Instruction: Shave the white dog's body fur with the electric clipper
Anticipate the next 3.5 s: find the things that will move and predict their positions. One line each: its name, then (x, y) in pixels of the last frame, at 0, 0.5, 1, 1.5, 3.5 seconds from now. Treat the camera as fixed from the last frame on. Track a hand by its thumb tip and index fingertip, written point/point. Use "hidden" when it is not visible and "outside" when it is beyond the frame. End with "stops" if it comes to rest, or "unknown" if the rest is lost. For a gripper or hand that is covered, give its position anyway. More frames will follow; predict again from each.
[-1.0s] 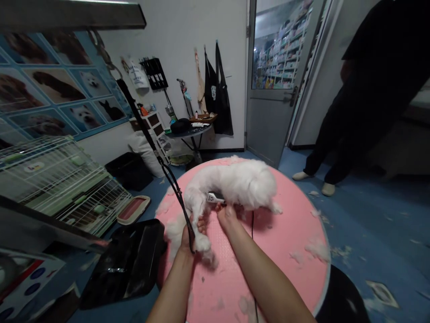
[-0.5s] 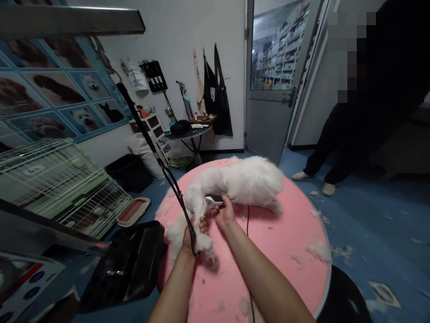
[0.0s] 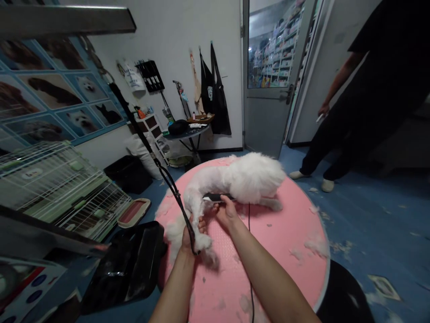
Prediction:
white dog: (226, 180) (226, 180) (228, 180) (228, 179) (234, 168)
left hand: (196, 213)/(198, 220) (195, 213)/(196, 220) (193, 215)/(193, 222) (189, 215)/(189, 226) (231, 248)/(232, 238)
right hand: (219, 194)/(220, 195) (219, 197)/(222, 194) (212, 202)/(215, 199) (214, 197)/(216, 199) unknown

